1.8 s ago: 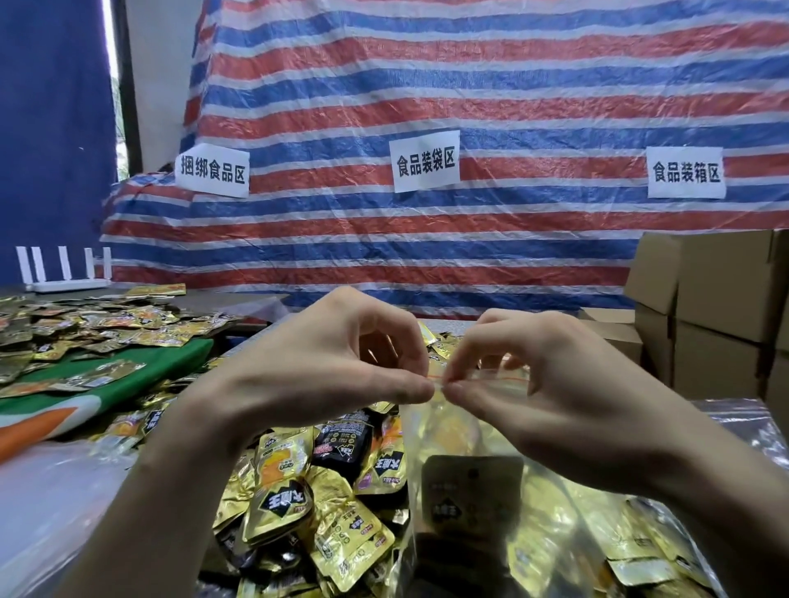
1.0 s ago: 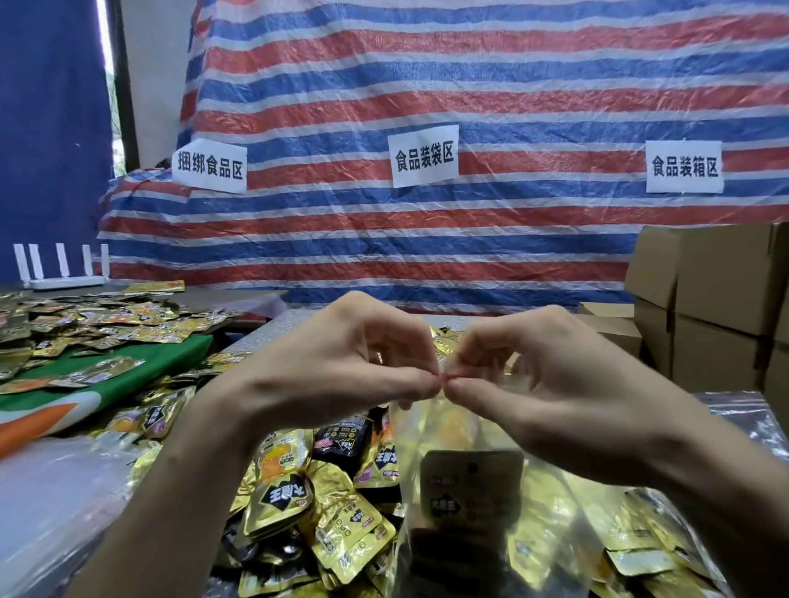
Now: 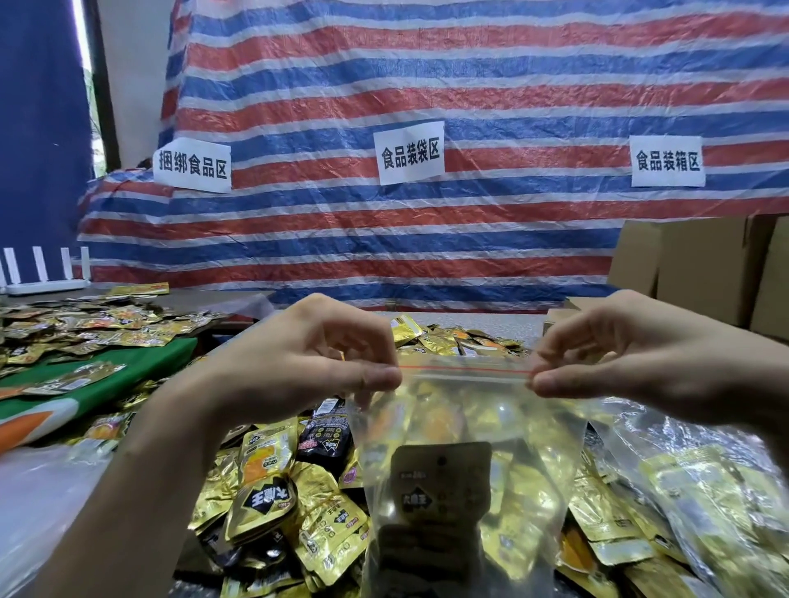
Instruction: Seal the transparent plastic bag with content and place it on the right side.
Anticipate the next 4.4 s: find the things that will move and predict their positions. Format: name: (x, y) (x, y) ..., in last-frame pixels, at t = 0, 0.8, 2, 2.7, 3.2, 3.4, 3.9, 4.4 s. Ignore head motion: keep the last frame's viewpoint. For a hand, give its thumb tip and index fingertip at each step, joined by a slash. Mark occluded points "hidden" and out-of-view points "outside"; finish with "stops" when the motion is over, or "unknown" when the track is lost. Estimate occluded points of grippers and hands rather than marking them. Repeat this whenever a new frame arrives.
clear zip bag of snacks with red seal line: (466, 481) (470, 479) (475, 495) (470, 501) (466, 483) (467, 472) (483, 470) (482, 457)
left hand: (405, 382)/(394, 398) (395, 380)/(392, 400) (415, 382)/(406, 387) (410, 393)/(407, 391) (408, 393)/(400, 395) (409, 390)/(394, 391) (397, 378)/(385, 386) (396, 372)/(383, 379)
right hand: (534, 394)/(519, 395) (570, 392)/(556, 398) (406, 385)/(408, 383) (407, 381)/(413, 385) (458, 391)/(462, 401) (479, 390)/(480, 397) (533, 390)/(524, 398) (557, 388)/(542, 397)

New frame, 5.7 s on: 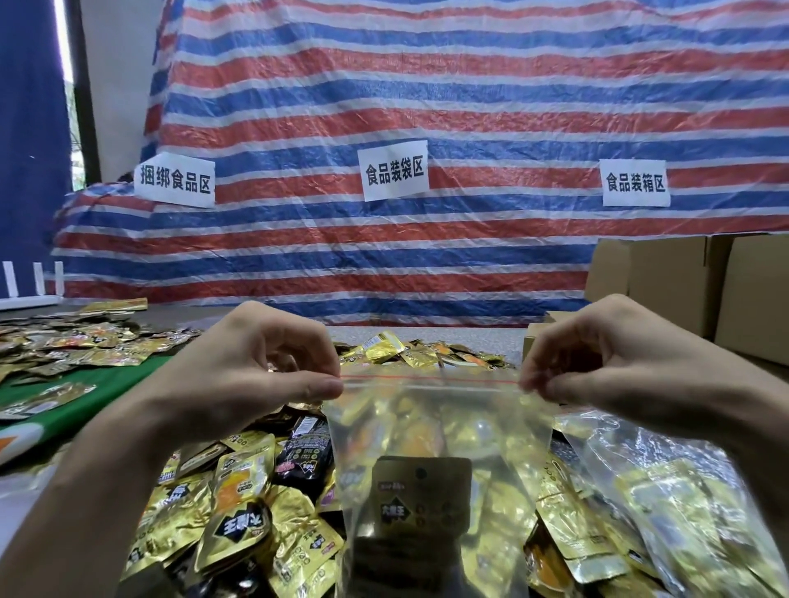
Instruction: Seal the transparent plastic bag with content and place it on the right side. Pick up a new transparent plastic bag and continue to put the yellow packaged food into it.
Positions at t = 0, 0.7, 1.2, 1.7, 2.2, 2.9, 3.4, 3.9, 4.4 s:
clear zip bag of snacks with red seal line: (438, 491) (537, 452) (664, 478) (680, 485) stops
clear plastic zip bag: hidden hidden hidden hidden hidden outside (141, 410) outside outside
left hand: (355, 394)/(346, 393) (455, 382)/(451, 340) (512, 439)/(512, 420) (449, 371)/(447, 364) (243, 448)/(248, 439) outside (143, 446)/(157, 435) outside outside
right hand: (536, 390)/(516, 397) (554, 333)/(558, 349) (663, 456)/(664, 456) (420, 342)/(434, 372) (396, 404)/(396, 408) (414, 534)/(405, 544) (443, 512)/(422, 529) (411, 583)/outside outside

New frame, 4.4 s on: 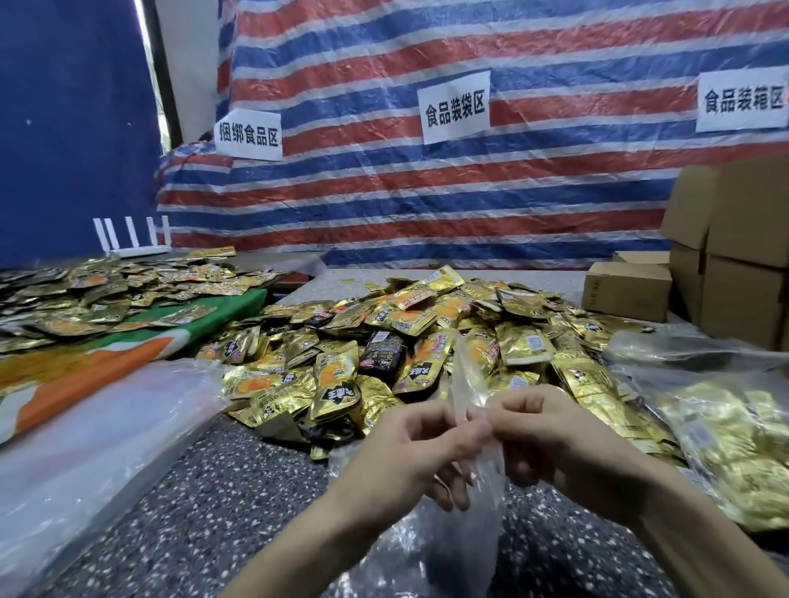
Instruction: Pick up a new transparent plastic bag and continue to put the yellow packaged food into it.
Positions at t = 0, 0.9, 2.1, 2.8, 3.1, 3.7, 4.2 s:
clear plastic zip bag: (444, 506) (421, 435) (404, 466) (468, 403) (500, 399) (481, 405) (477, 409)
gold and orange snack packet bundle: (335, 382) hidden (393, 305) (461, 461) (485, 460) (475, 462) (477, 464)
gold snack packet bundle: (376, 401) (376, 401) (376, 401) (376, 401) (376, 401) (397, 404) (345, 193)
left hand: (494, 427)/(483, 451) (355, 341)/(374, 392) (369, 230)/(371, 277) (454, 289)/(469, 290) (389, 348)/(417, 323) (392, 402)/(392, 405) (283, 177)/(327, 188)
right hand: (466, 418)/(473, 454) (507, 398)/(509, 417) (460, 442)/(460, 446) (535, 361)/(526, 363) (549, 350)/(538, 349) (498, 378)/(490, 371) (485, 384)/(476, 376)

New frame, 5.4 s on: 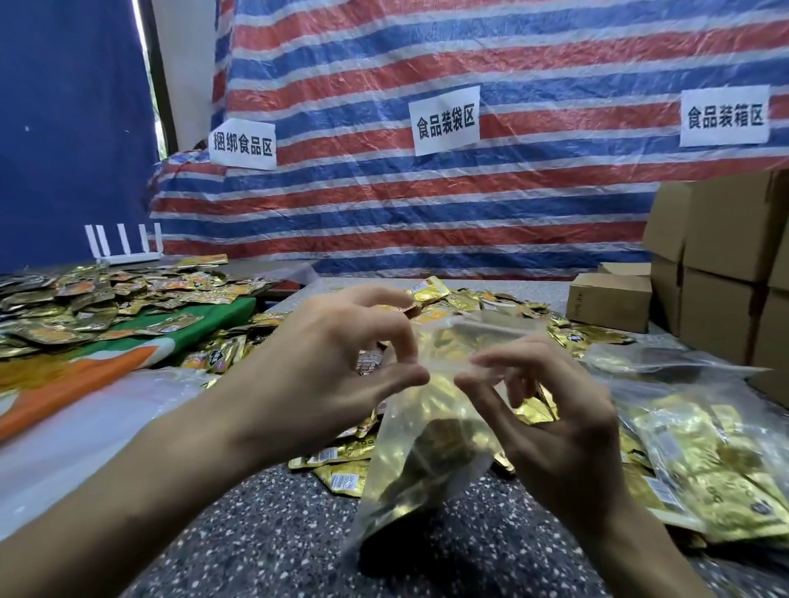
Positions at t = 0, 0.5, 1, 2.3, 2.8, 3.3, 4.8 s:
clear plastic zip bag: (438, 432) (405, 414) (420, 453) (429, 489) (435, 504) (450, 498) (468, 485)
gold and orange snack packet bundle: (407, 499) (387, 479) (398, 563) (408, 597) outside outside (464, 597)
gold snack packet bundle: (438, 454) (388, 445) (413, 504) (303, 558) (299, 577) (328, 582) (431, 556)
left hand: (437, 375)/(413, 379) (339, 340)/(361, 346) (332, 336)/(329, 342) (368, 332)/(361, 343) (357, 342)/(346, 358) (381, 339)/(365, 361) (366, 329)/(357, 345)
right hand: (463, 378)/(474, 362) (509, 368)/(507, 366) (532, 355)/(516, 330) (362, 333)/(381, 345) (352, 341)/(375, 347) (416, 359)/(427, 369) (592, 396)/(584, 412)

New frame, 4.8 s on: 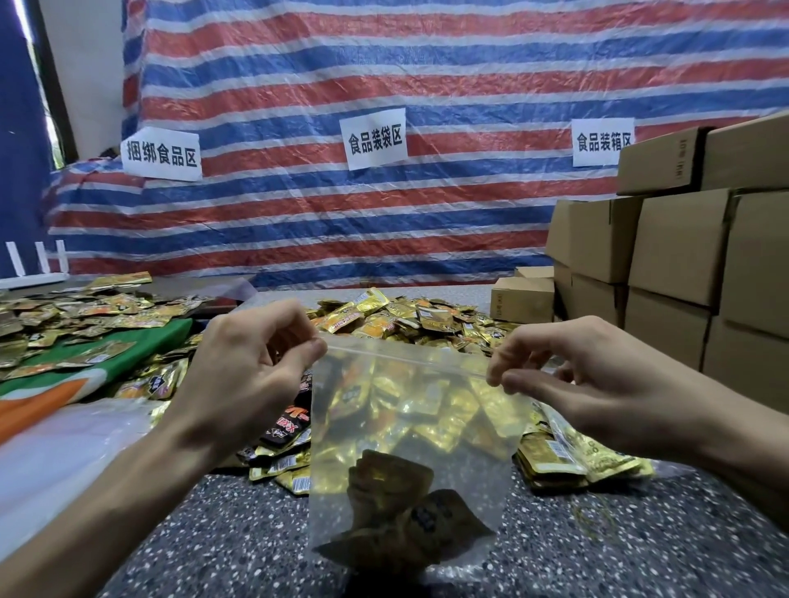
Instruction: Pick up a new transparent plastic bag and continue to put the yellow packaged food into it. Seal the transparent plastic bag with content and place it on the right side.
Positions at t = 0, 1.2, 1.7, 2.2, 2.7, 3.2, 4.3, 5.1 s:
clear plastic zip bag: (411, 454) (403, 454) (417, 450) (547, 301) (550, 346) (557, 350) stops
clear plastic zip bag: hidden hidden hidden hidden hidden outside (264, 371) (363, 467)
gold and orange snack packet bundle: (413, 534) (408, 530) (411, 520) (519, 328) (530, 358) stops
left hand: (324, 345)/(317, 360) (318, 339)/(310, 361) (357, 334)/(357, 346) (451, 402)/(451, 388) (411, 430)/(409, 428) (322, 438)/(329, 427) (219, 381)/(232, 369) (380, 496)/(380, 497)
right hand: (492, 381)/(487, 392) (503, 386)/(517, 399) (430, 470)/(412, 438) (547, 321)/(537, 308) (557, 332)/(599, 329) (366, 441)/(363, 431) (383, 433)/(378, 426) (398, 435)/(393, 444)

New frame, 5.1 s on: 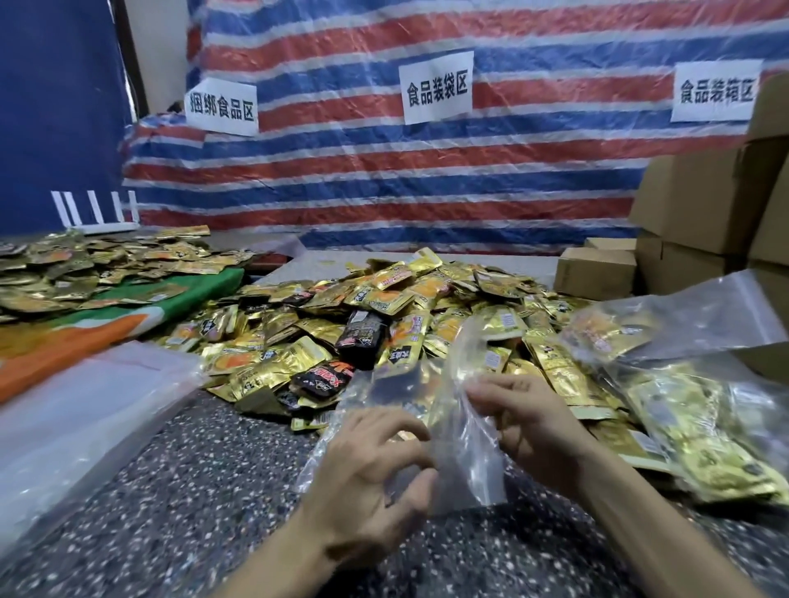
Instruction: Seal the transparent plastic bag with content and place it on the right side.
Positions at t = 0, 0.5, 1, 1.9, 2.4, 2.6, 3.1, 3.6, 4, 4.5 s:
clear plastic zip bag: (419, 432) (412, 419) (439, 397) (494, 393) (465, 423) (484, 425) (505, 380) (491, 402) (480, 415) (481, 412)
gold and orange snack packet bundle: (403, 342) (403, 342) (403, 342) (391, 328) (471, 315) (463, 350) (488, 422) (480, 431) (474, 447) (469, 444)
black and gold snack packet bundle: (324, 381) (324, 381) (324, 381) (324, 381) (324, 381) (324, 381) (324, 381) (324, 381) (347, 373) (382, 286)
left hand: (434, 466)/(431, 467) (388, 390)/(401, 415) (413, 354)/(448, 359) (376, 321)/(379, 325) (468, 257)/(449, 285) (475, 299)/(448, 319) (437, 249)/(430, 248) (349, 411)/(331, 355) (338, 378)/(339, 359) (326, 238)/(351, 261)
right hand: (458, 401)/(449, 410) (456, 380)/(480, 348) (489, 371)/(476, 342) (535, 371)/(524, 387) (508, 392)/(507, 402) (515, 380)/(510, 391) (566, 343)/(550, 348) (527, 374)/(497, 362) (510, 397)/(490, 392) (493, 395)/(495, 396)

